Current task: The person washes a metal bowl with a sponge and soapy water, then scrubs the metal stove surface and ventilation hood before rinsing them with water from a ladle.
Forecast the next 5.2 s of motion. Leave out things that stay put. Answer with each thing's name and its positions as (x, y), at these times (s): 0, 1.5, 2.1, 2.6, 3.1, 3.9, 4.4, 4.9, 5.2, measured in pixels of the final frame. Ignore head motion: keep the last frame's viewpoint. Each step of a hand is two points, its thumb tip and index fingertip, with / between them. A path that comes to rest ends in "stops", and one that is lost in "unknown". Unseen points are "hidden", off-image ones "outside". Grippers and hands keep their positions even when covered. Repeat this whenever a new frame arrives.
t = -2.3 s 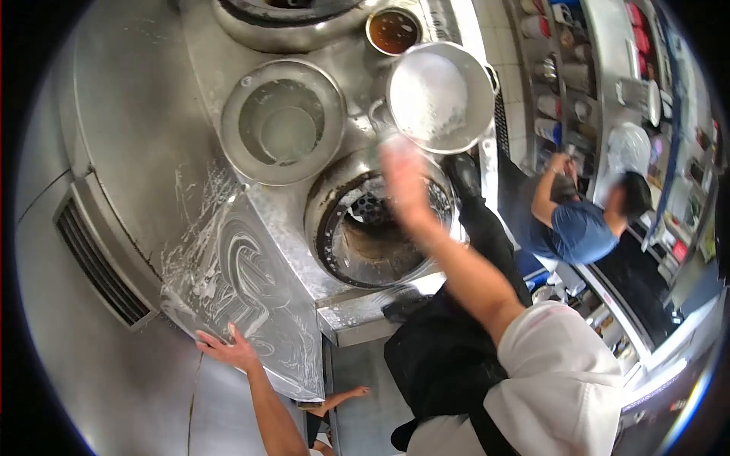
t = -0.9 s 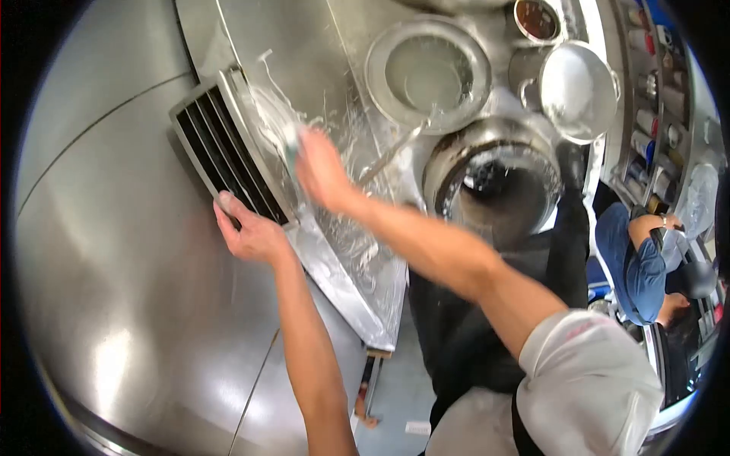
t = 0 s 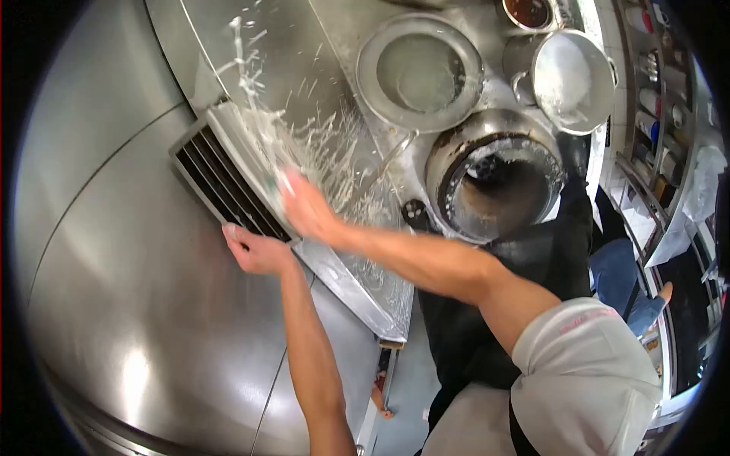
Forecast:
green scouring sponge: (277, 182) (319, 218) hidden hidden (276, 85) (339, 123) (347, 149) (341, 131) (357, 109)
left hand: (230, 230)/(227, 226) (321, 312)/(318, 300) (273, 200)/(214, 221) (275, 197)/(212, 221) (275, 196)/(214, 219) (270, 198)/(221, 214) (267, 196)/(223, 205) stops
right hand: (266, 161)/(257, 156) (337, 222)/(331, 223) (568, 80)/(583, 78) (422, 81)/(414, 55) (269, 97)/(283, 82) (328, 147)/(326, 127) (335, 161)/(338, 143) (332, 142)/(337, 128) (345, 115)/(351, 110)

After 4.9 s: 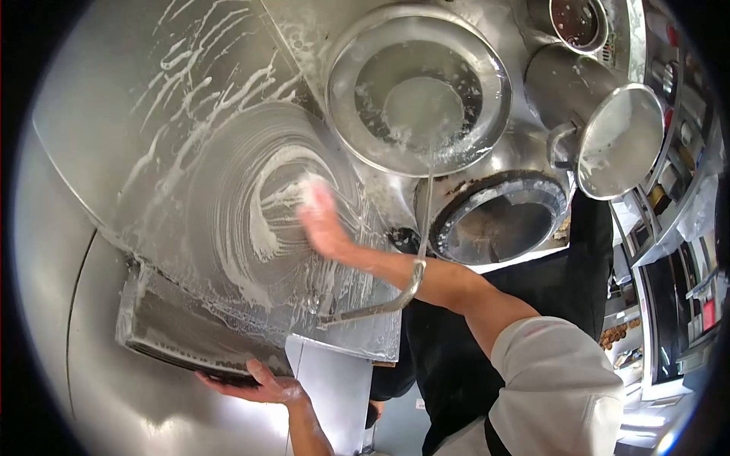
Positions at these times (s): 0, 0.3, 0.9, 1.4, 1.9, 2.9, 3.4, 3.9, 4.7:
green scouring sponge: (311, 189) (331, 147) (240, 227) (271, 63) (137, 233) (615, 137) (102, 135) (203, 86) (113, 82)
left hand: (241, 362)/(199, 369) (246, 368)/(201, 369) (246, 363)/(199, 371) (248, 365)/(199, 374) (249, 361)/(201, 374) (126, 348)/(66, 340) unknown
right hand: (302, 210)/(306, 184) (315, 159)/(323, 145) (264, 215)/(257, 191) (254, 82)/(261, 61) (160, 254)/(121, 227) (615, 133)/(621, 124) (128, 163)/(121, 121) (187, 80)/(192, 65) (102, 98)/(120, 61)

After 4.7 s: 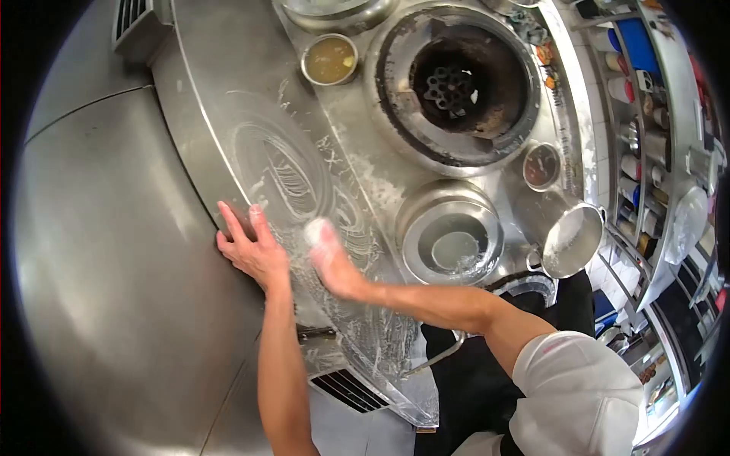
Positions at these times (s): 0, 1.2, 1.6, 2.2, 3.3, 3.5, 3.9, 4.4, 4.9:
green scouring sponge: (317, 233) (342, 193) hidden hidden (245, 78) (262, 158) (300, 118) (283, 196) (534, 237)
left hand: (257, 211)/(221, 205) (268, 201)/(225, 196) (254, 227)/(262, 195) unknown
right hand: (315, 241)/(314, 218) (333, 182)/(331, 175) (328, 139)/(326, 136) unknown

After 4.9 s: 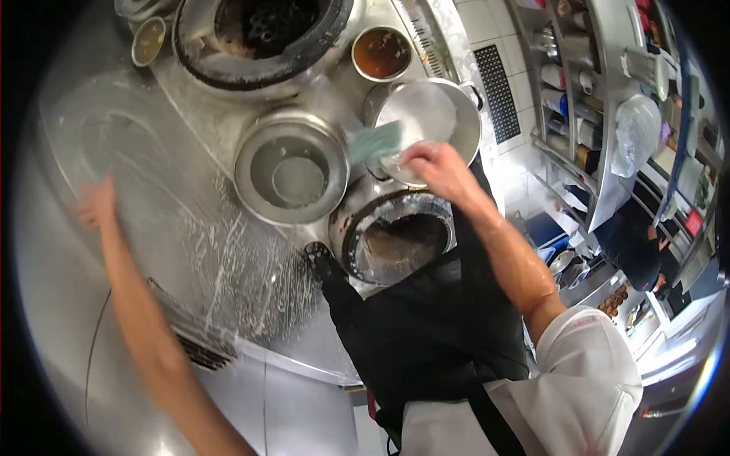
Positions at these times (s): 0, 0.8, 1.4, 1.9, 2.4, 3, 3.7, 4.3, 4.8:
green scouring sponge: (375, 142) (419, 137) stops
small steel ladle pot: (299, 181) (290, 185) (173, 253) (98, 243) hidden (251, 170) (259, 202) (256, 183) (276, 185)
left hand: (107, 169)/(79, 180) (286, 391)/(273, 394) (190, 370)/(161, 378) (262, 346)/(239, 363) (251, 340)/(230, 364) (257, 332)/(233, 355) stops
right hand: (409, 161)/(399, 159) (299, 172)/(296, 162) (185, 221)/(190, 211) (75, 225)/(81, 218) unknown

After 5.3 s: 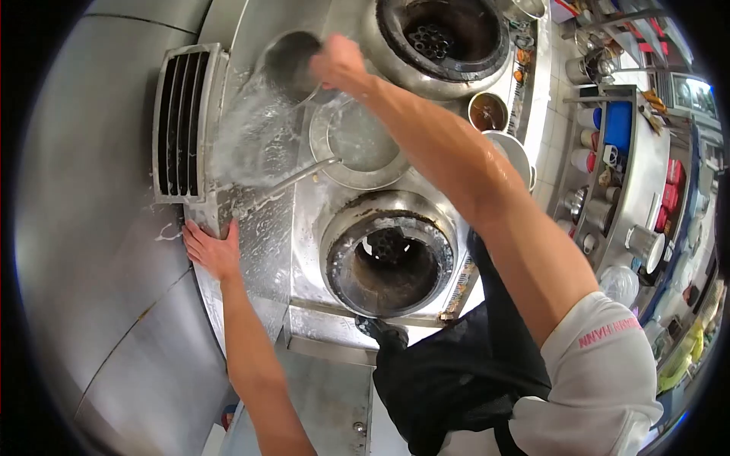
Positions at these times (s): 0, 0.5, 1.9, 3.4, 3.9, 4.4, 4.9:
small steel ladle pot: (293, 66) (366, 120) (231, 242) (338, 266) (369, 128) (336, 226) (284, 299)
left hand: (230, 220)/(186, 221) (232, 220)/(188, 217) (220, 261)/(200, 251) (250, 311)/(237, 306) (322, 370)/(313, 366) (294, 365)/(289, 361) (265, 362)/(260, 359)
right hand: (314, 69)/(323, 66) (371, 134)/(365, 127) (215, 257)/(210, 244) (347, 278)/(327, 264) (378, 148)/(372, 139) (340, 230)/(339, 221) (294, 308)/(296, 299)

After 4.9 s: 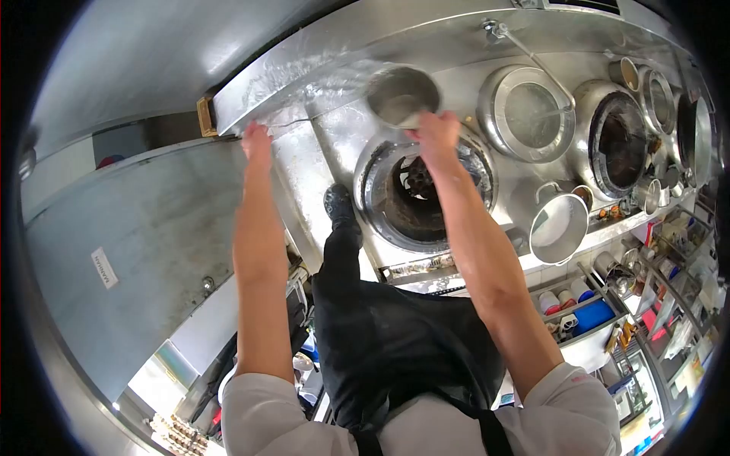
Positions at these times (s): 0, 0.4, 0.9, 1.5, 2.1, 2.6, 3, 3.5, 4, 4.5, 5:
green scouring sponge: hidden hidden (532, 219) (532, 219) (532, 219) (532, 219) (532, 219) (540, 231) (572, 229) (470, 144) (450, 122)
small steel ladle pot: (403, 99) (563, 184) (559, 115) (536, 108) (497, 83) (542, 123) (548, 117) stops
left hand: (260, 126)/(255, 119) (368, 131)/(368, 116) (472, 17)/outside outside (462, 0)/outside outside (458, 2)/outside (463, 4)/outside (457, 2)/outside outside (448, 3)/outside
right hand: (420, 114)/(427, 112) (579, 201)/(584, 198) (590, 129)/(585, 130) (548, 124)/(550, 114) (539, 105)/(538, 103) (560, 129)/(563, 125) (554, 257)/(553, 255) (541, 231)/(551, 232) (574, 232)/(578, 229) (484, 157)/(480, 137) (447, 127)/(449, 128)

